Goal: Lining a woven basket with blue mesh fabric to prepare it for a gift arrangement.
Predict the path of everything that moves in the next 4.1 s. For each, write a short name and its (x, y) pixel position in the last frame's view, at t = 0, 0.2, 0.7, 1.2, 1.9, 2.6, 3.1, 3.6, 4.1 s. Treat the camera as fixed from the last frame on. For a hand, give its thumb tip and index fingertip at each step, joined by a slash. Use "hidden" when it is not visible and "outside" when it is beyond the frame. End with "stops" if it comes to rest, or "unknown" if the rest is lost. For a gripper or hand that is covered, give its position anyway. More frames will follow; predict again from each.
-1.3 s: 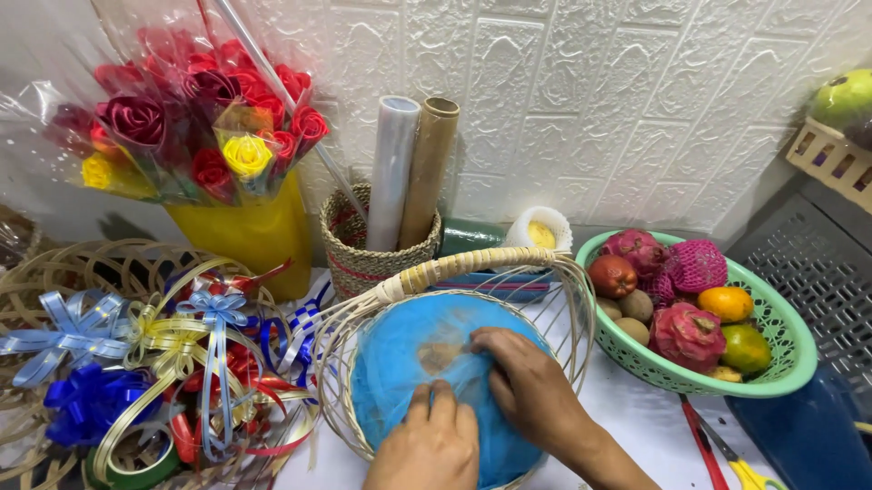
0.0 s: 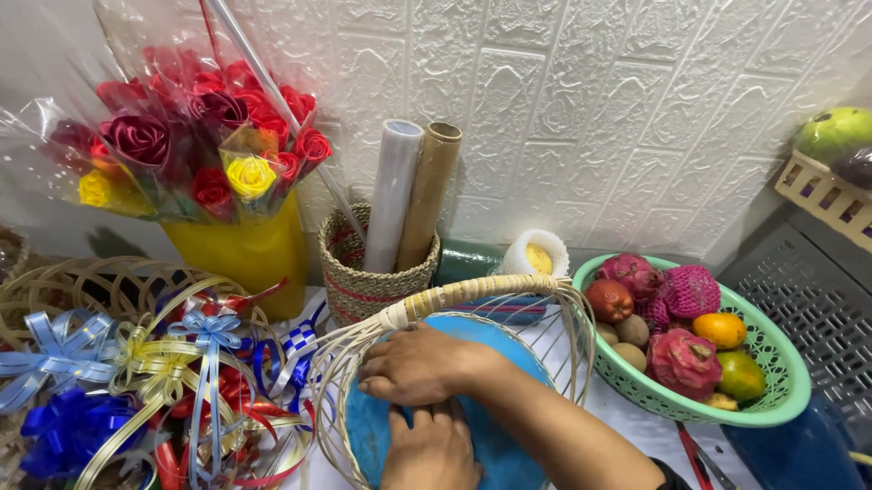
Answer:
blue mesh fabric: (450, 406) (451, 404) (446, 409) (444, 407) (453, 402) (456, 413) (466, 423) (461, 420) (450, 411)
left hand: (481, 469)/(448, 390) (479, 469)/(448, 392) (475, 474)/(444, 389) (467, 464)/(443, 394) (451, 438)/(437, 364) (470, 474)/(449, 381) (475, 446)/(471, 397) (505, 455)/(472, 387) (402, 425)/(372, 328)
right hand: (361, 387)/(363, 384) (362, 393)/(364, 385) (419, 324)/(457, 344) (416, 331)/(451, 351) (465, 401)/(445, 360) (484, 368)/(482, 321) (544, 478)/(559, 476) outside/(544, 486) outside/(401, 486)

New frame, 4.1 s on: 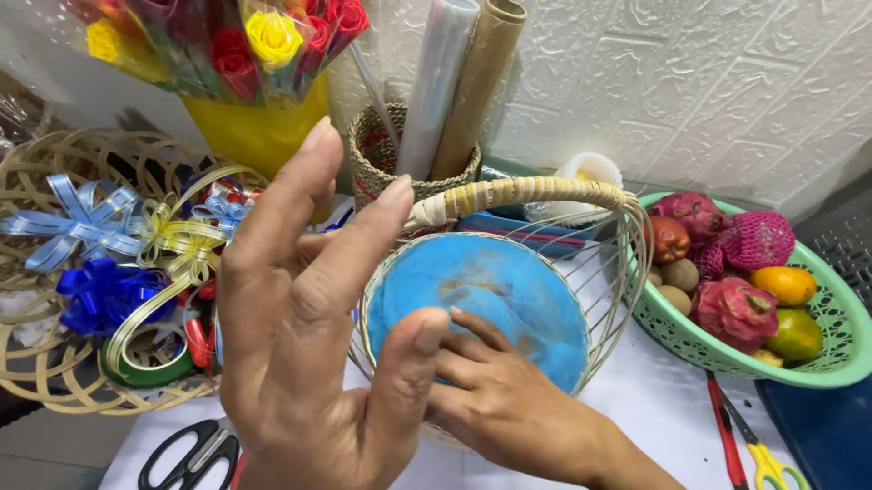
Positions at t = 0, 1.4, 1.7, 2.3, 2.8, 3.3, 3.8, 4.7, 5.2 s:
blue mesh fabric: (477, 320) (473, 331) (488, 321) (480, 328) (479, 330) (474, 331) (466, 332) (494, 330) (507, 333)
left hand: (426, 309)/(396, 191) (431, 328)/(414, 231) (452, 399)/(459, 349) (514, 400)/(501, 359) (513, 394)/(492, 357) (511, 396)/(492, 355) (513, 390)/(492, 359) (468, 366)/(478, 295) (482, 348)/(486, 281)
right hand: (416, 404)/(414, 391) (475, 304)/(490, 250) (553, 366)/(556, 346) (538, 433)/(555, 424) (534, 433)/(566, 426) (546, 405)/(543, 377) (487, 268)/(495, 249) (432, 408)/(409, 400) (464, 431)/(454, 399)

